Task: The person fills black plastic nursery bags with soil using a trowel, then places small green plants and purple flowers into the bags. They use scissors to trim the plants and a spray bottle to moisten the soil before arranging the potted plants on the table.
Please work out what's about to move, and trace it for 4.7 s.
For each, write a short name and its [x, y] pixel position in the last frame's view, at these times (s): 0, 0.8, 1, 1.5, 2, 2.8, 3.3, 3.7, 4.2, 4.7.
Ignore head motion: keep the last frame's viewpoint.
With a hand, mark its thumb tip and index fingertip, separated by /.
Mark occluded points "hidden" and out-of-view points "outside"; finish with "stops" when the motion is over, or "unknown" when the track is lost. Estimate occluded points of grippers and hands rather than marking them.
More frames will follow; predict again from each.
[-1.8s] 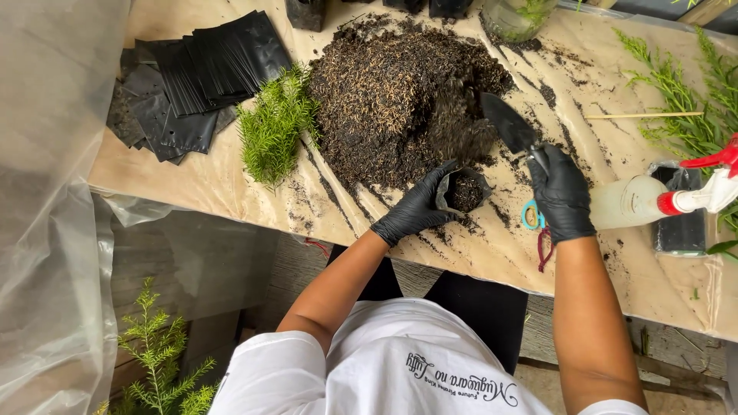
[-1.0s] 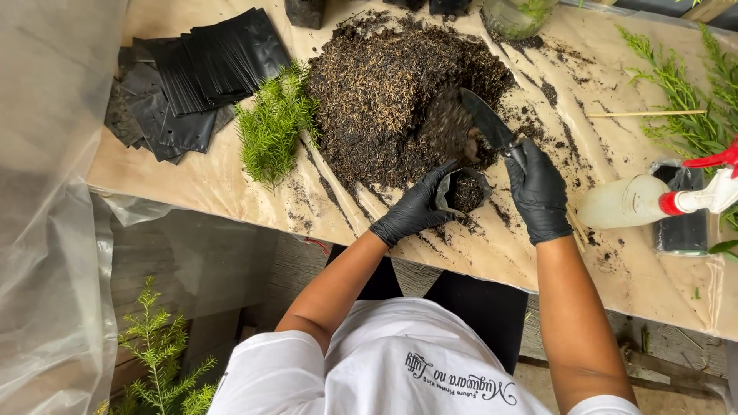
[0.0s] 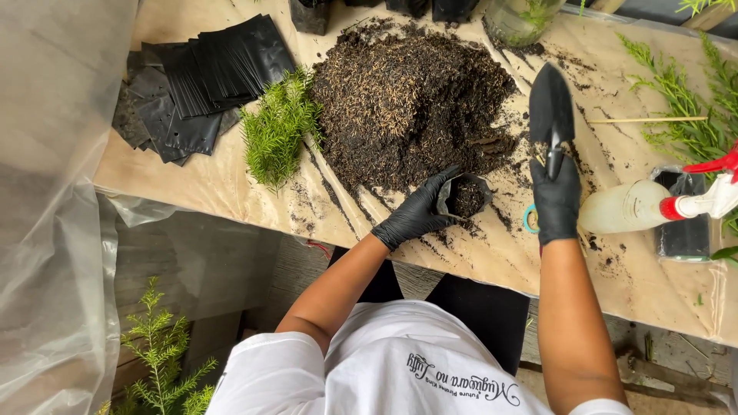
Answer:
black garden trowel: [552, 120] [509, 109] [535, 155] [619, 320] [535, 160] [488, 183] [497, 174] [521, 173] [519, 196] [508, 205]
right hand: [531, 160]/[545, 155] [522, 151]/[531, 151] [548, 190]/[560, 193] [653, 364]/[658, 345] [532, 180]/[544, 187] [497, 201]/[500, 206] [512, 197]/[510, 206] [544, 199]/[536, 198] [550, 220]/[544, 232] [572, 234]/[540, 208]

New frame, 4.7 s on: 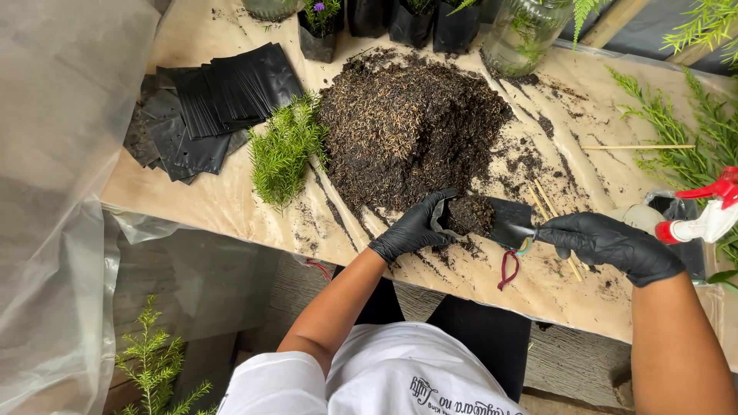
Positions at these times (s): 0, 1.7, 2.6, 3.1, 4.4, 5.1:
black garden trowel: [510, 225] [502, 212] [510, 175] [503, 180] [501, 173] [501, 173]
left hand: [447, 240]/[457, 193] [445, 242]/[457, 193] [455, 240]/[455, 190] [456, 239]/[457, 193] [468, 245]/[467, 195] [469, 245]/[469, 195]
right hand: [574, 254]/[541, 228] [570, 223]/[544, 214] [508, 215]/[516, 212] [499, 209]/[506, 202] [475, 234]/[482, 207] [465, 204]/[467, 197]

